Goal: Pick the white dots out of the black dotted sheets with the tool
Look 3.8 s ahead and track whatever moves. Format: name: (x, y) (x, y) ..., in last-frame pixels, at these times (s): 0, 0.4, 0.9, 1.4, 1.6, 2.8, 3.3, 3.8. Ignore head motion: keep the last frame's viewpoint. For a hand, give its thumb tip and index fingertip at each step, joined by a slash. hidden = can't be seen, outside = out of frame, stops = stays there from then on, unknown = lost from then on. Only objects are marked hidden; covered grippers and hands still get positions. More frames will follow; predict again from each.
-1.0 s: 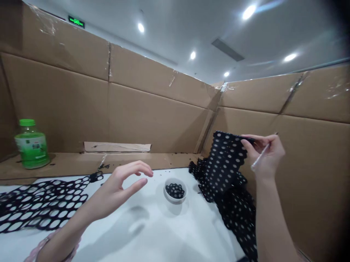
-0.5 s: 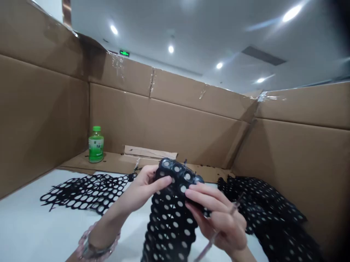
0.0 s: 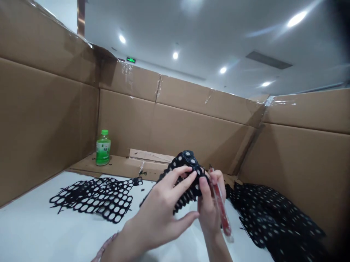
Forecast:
black sheet with white dots: (183, 178) (181, 220) (175, 183) (175, 202) (175, 202) (184, 210) stops
slim red-handled blade tool: (220, 202) (219, 212) (230, 185) (204, 185) (200, 183) (218, 190) (226, 221) (218, 201)
left hand: (186, 198)/(192, 173) (182, 183)/(176, 190) (170, 166)/(165, 174) (174, 167)/(167, 173) (175, 168)/(169, 173) (179, 175)/(174, 186) (177, 180)/(176, 190) (173, 172)/(172, 182)
right hand: (198, 178)/(208, 189) (198, 181)/(209, 189) (222, 169)/(216, 169) (200, 168)/(182, 169) (194, 168)/(175, 173) (201, 176)/(204, 190) (198, 188)/(202, 202) (192, 184)/(193, 186)

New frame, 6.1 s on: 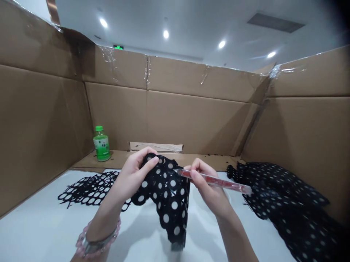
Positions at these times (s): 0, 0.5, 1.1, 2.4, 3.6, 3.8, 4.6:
black sheet with white dots: (168, 194) (166, 208) (163, 208) (171, 199) (172, 207) (168, 209) (174, 208)
slim red-handled blade tool: (213, 180) (219, 188) (216, 188) (217, 186) (218, 206) (203, 222) (220, 196)
left hand: (160, 157)/(158, 162) (167, 173)/(168, 170) (165, 172)/(165, 176) (159, 160)/(158, 168) (170, 175)/(165, 184) (171, 177)/(166, 187) (172, 176)/(169, 179)
right hand: (191, 168)/(195, 179) (191, 176)/(196, 186) (190, 178)/(194, 188) (188, 173)/(192, 185) (184, 184)/(191, 196) (182, 186)/(187, 200) (190, 179)/(196, 190)

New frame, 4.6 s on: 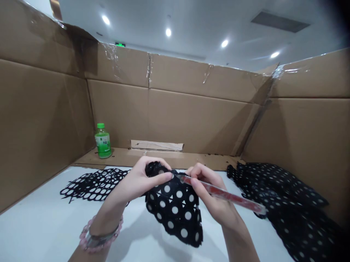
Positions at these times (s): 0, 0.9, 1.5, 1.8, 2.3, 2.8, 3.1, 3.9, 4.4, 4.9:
black sheet with white dots: (175, 204) (176, 194) (172, 206) (171, 207) (172, 205) (171, 202) (167, 210) (174, 206) (166, 195) (171, 215)
slim red-handled blade tool: (221, 194) (217, 201) (223, 197) (223, 194) (209, 219) (223, 191) (224, 199) (210, 219) (227, 188) (227, 196)
left hand: (174, 173)/(170, 176) (171, 169)/(167, 173) (175, 172)/(170, 175) (173, 173)/(168, 177) (172, 175)/(168, 180) (167, 162)/(163, 167) (174, 175)/(171, 179) (174, 175)/(169, 183) (165, 166)/(159, 172) (174, 187)/(170, 184)
right hand: (191, 176)/(197, 187) (187, 179)/(193, 189) (190, 180)/(198, 191) (191, 180)/(200, 191) (185, 184)/(186, 195) (194, 175)/(199, 187) (190, 184)/(197, 196) (186, 185)/(188, 197) (193, 179)/(200, 189) (195, 185)/(201, 195)

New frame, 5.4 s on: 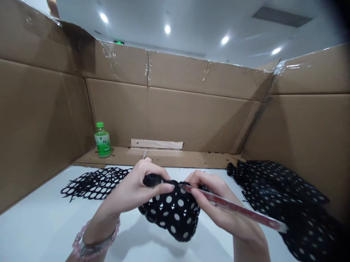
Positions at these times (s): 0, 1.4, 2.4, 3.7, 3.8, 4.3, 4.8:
black sheet with white dots: (174, 209) (174, 210) (178, 209) (181, 213) (174, 210) (171, 212) (168, 200)
slim red-handled blade tool: (231, 206) (233, 193) (234, 203) (227, 191) (225, 193) (229, 198) (213, 221)
left hand: (173, 184)/(168, 191) (168, 178)/(164, 173) (172, 185)/(172, 187) (175, 188)/(174, 184) (172, 183)/(170, 179) (168, 182)/(168, 177) (168, 179)/(167, 185)
right hand: (190, 187)/(197, 199) (196, 184)/(203, 194) (193, 189)/(198, 200) (195, 184)/(201, 194) (195, 186)/(201, 195) (192, 188)/(201, 199) (186, 187)/(185, 200)

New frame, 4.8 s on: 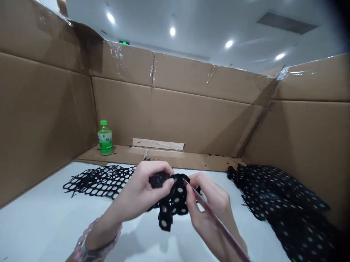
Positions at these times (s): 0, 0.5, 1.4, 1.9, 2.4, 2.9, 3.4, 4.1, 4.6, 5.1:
black sheet with white dots: (172, 199) (171, 192) (168, 199) (171, 186) (173, 206) (171, 196) (173, 202) (169, 196) (176, 196) (179, 206)
slim red-handled blade tool: (215, 220) (235, 193) (225, 220) (228, 188) (229, 196) (229, 197) (234, 199) (222, 218) (209, 198) (215, 200)
left hand: (172, 178)/(171, 184) (166, 166)/(163, 168) (174, 175)/(174, 182) (170, 162)/(169, 167) (177, 171)/(176, 172) (173, 168)/(172, 173) (174, 171)/(174, 177) (174, 169)/(173, 174) (179, 169)/(177, 173) (184, 168)/(183, 170)
right hand: (190, 187)/(189, 199) (203, 176)/(204, 186) (192, 185)/(195, 199) (197, 172)/(198, 182) (193, 182)/(197, 194) (195, 179)/(195, 191) (197, 179)/(198, 193) (191, 180)/(188, 190) (186, 169)/(201, 176) (187, 167)/(204, 175)

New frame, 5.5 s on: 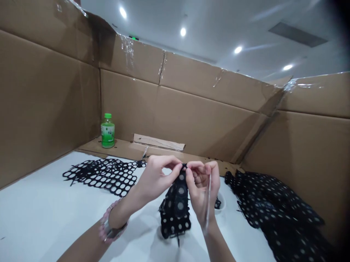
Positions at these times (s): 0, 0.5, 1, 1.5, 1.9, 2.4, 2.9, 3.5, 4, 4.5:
black sheet with white dots: (176, 206) (209, 206) (236, 210) (215, 201) (213, 200) (240, 227) (239, 213) (213, 195) (239, 220) (228, 213)
slim red-handled blade tool: (209, 200) (264, 196) (275, 186) (261, 197) (265, 197) (331, 222) (285, 207) (260, 198) (313, 222) (276, 211)
small black-rimmed white dot: hidden hidden hidden hidden (217, 168) (189, 149) hidden hidden hidden hidden
small black-rimmed white dot: hidden hidden hidden hidden hidden hidden hidden (222, 169) (195, 153) hidden
left hand: (180, 166)/(182, 170) (171, 144)/(169, 148) (220, 171)/(221, 178) (221, 172)/(212, 182) (221, 170)/(212, 172) (196, 147)/(196, 158) (220, 166)/(224, 182) (219, 167)/(218, 167) (200, 149)/(197, 157) (216, 165)/(222, 182)
right hand: (188, 167)/(205, 175) (223, 168)/(237, 171) (240, 171)/(246, 169) (222, 173)/(238, 174) (221, 167)/(235, 171) (260, 183)/(285, 191) (241, 177)/(256, 181) (226, 169)/(240, 175) (259, 178)/(274, 184) (235, 181)/(248, 182)

